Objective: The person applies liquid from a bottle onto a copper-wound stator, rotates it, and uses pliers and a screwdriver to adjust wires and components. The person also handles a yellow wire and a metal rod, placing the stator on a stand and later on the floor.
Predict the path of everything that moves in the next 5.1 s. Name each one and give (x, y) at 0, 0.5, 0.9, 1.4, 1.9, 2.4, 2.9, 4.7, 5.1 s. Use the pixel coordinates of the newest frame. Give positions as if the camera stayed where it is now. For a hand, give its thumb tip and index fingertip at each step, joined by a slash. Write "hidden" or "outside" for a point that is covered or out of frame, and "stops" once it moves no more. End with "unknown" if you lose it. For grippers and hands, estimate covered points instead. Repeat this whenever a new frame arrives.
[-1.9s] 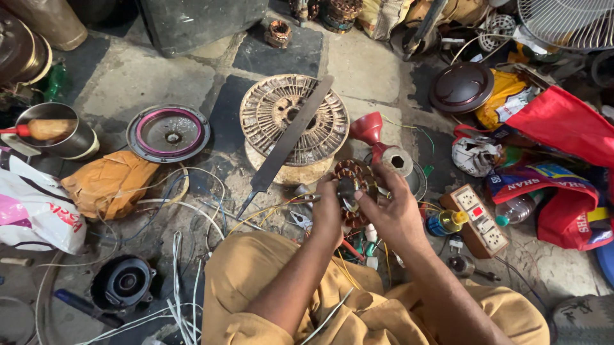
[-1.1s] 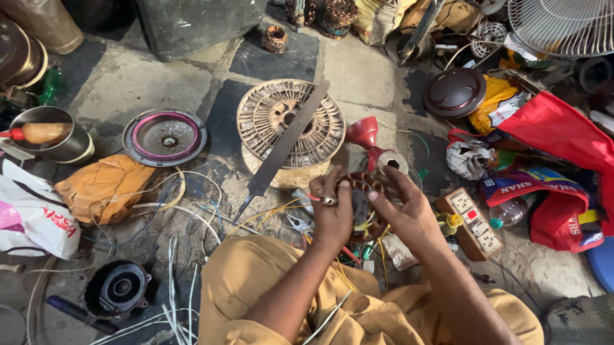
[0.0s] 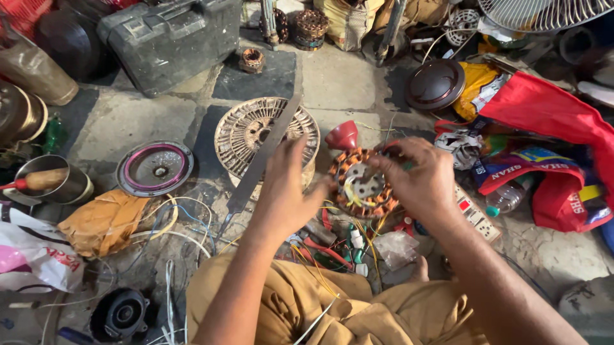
copper-wound stator with shaft: (365, 182) (357, 155) (360, 156) (359, 160) (357, 160) (357, 159) (362, 155) stops
left hand: (333, 182)/(307, 131) (356, 190)/(321, 140) (338, 157)/(326, 138) (330, 141)/(328, 130) (335, 135)/(341, 131) (338, 123)/(344, 126) (247, 115)/(303, 99) (46, 250)/(17, 244) outside
right hand: (373, 161)/(386, 149) (370, 133)/(383, 122) (396, 137)/(397, 125) (397, 157)/(391, 148) (395, 150)/(388, 140) (392, 145)/(386, 137) (418, 190)/(420, 177) unknown

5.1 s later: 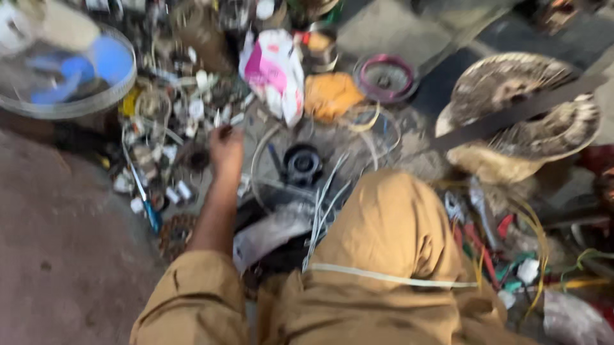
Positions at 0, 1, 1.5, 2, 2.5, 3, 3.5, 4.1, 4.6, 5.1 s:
yellow test wire with plug: (532, 225) (532, 225) (532, 225) (532, 225) (532, 225) (454, 253) (443, 251) (449, 249) (425, 267) (402, 275)
black cloth: hidden (258, 222) (277, 218) (296, 215) (315, 211) (296, 218) (296, 218) (296, 218) hidden hidden
left hand: (244, 119)/(236, 112) (265, 184)/(280, 176) unknown
right hand: (560, 171)/(580, 156) outside unknown

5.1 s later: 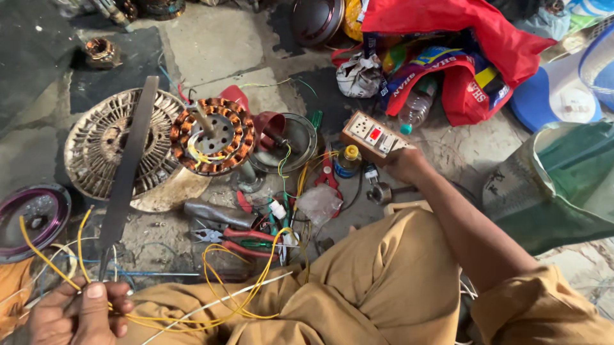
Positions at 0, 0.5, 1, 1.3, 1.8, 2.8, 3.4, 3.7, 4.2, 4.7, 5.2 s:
yellow test wire with plug: (235, 302) (266, 269) (277, 262) (276, 261) (272, 247) (260, 225) (259, 233) (258, 238) (256, 239) (279, 249) (279, 245)
left hand: (95, 279)/(91, 275) (137, 255)/(134, 266) (131, 267)/(128, 270) (129, 268)/(123, 269) (166, 235)/(158, 231) (123, 126)/(115, 110) (123, 136)/(115, 118) (122, 132)/(114, 115) (118, 147)/(104, 127) (158, 213)/(154, 198) (158, 214)/(152, 199)
right hand: (378, 164)/(384, 154) (369, 154)/(376, 140) (360, 114)/(369, 104) (360, 113)/(370, 105) (353, 110)/(350, 100) (258, 121)/(256, 113) (247, 128)/(247, 118) (246, 131)/(246, 121) (259, 120)/(259, 111) (258, 131)/(255, 119) (256, 133)/(253, 121)

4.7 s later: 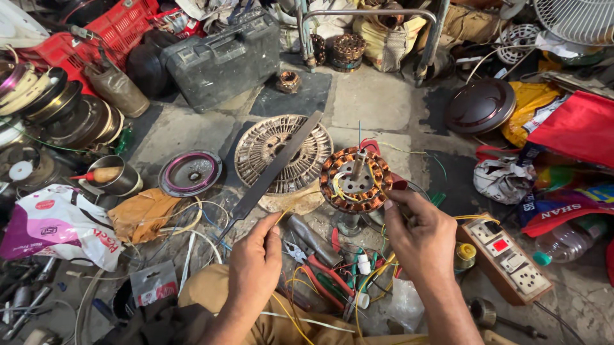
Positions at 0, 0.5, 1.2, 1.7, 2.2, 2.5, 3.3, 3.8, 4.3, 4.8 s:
yellow test wire with plug: (350, 316) (352, 312) (354, 306) (356, 308) (354, 310) (355, 310) outside outside (331, 336) (345, 322)
left hand: (276, 228)/(279, 214) (276, 229)/(278, 215) (278, 230)/(280, 215) (279, 229)/(280, 215) (279, 229)/(281, 215) (279, 228)/(281, 213) (271, 254)/(272, 249) (239, 267)/(240, 262) (231, 261)/(229, 255) (243, 245)/(241, 243)
right hand: (389, 205)/(391, 193) (385, 204)/(388, 193) (396, 204)/(398, 191) (394, 204)/(397, 192) (391, 202)/(393, 191) (398, 200)/(401, 189) (333, 251)/(338, 250) (418, 265)/(421, 257) (479, 228)/(505, 208) (478, 217)/(494, 210)

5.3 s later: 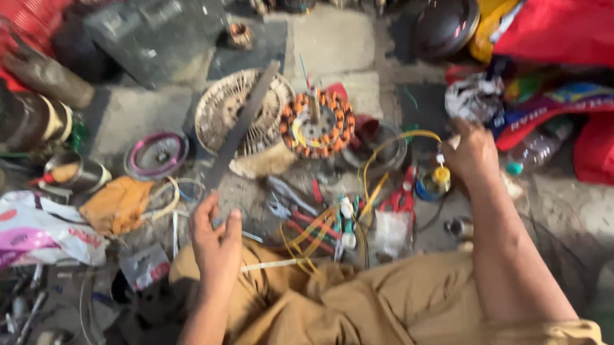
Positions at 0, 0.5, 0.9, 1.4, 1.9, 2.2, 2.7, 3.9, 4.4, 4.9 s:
green-handled screwdriver: (317, 231) (317, 231) (329, 226) (344, 218) (387, 203) (413, 181) (408, 145) (395, 152) (434, 156) (357, 218)
left hand: (236, 216)/(216, 199) (241, 229)/(236, 216) (338, 301)/(336, 287) (357, 284)/(362, 283) (388, 280)/(394, 274) (382, 283)/(385, 278) (377, 284)/(380, 281) (376, 285)/(380, 278) (376, 277)/(377, 264) (290, 121)/(284, 107)
right hand: (439, 140)/(451, 117) (347, 240)/(345, 232) (315, 239)/(316, 236) (339, 230)/(349, 219) (390, 194)/(391, 193) (414, 177)/(415, 170) (406, 140)/(414, 135) (391, 147)/(396, 143) (428, 151)/(432, 144) (357, 232)/(362, 208)

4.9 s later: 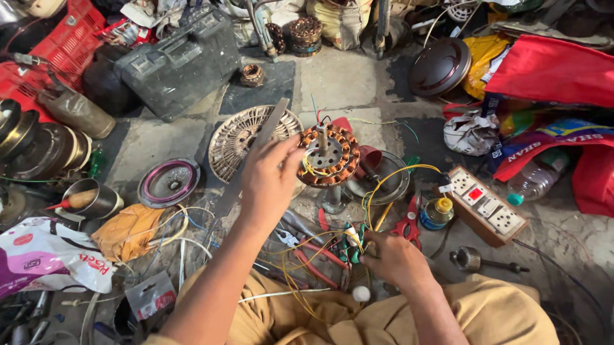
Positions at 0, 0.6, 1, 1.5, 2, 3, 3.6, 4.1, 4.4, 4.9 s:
copper-wound stator with shaft: (327, 154) (314, 151) (276, 172) (285, 194) (294, 207) (300, 209) (301, 214) (307, 213) stops
green-handled screwdriver: (365, 247) (369, 260) (373, 269) (373, 269) hidden hidden hidden hidden hidden hidden
left hand: (303, 152)/(298, 140) (267, 121)/(274, 129) (221, 167)/(238, 170) (230, 195)/(245, 189) (233, 207)/(245, 199) (239, 211)/(244, 198) (238, 214)/(245, 201) (239, 212)/(245, 201) (239, 212)/(244, 202) (242, 219)/(247, 209)
right hand: (365, 262)/(369, 237) (362, 259)/(365, 237) (369, 251)/(377, 235) (354, 229)/(360, 215) (300, 229)/(307, 201) (304, 227)/(307, 208) (304, 231)/(309, 209) (309, 229)/(310, 209) (313, 224)/(311, 207) (318, 221)/(314, 209)

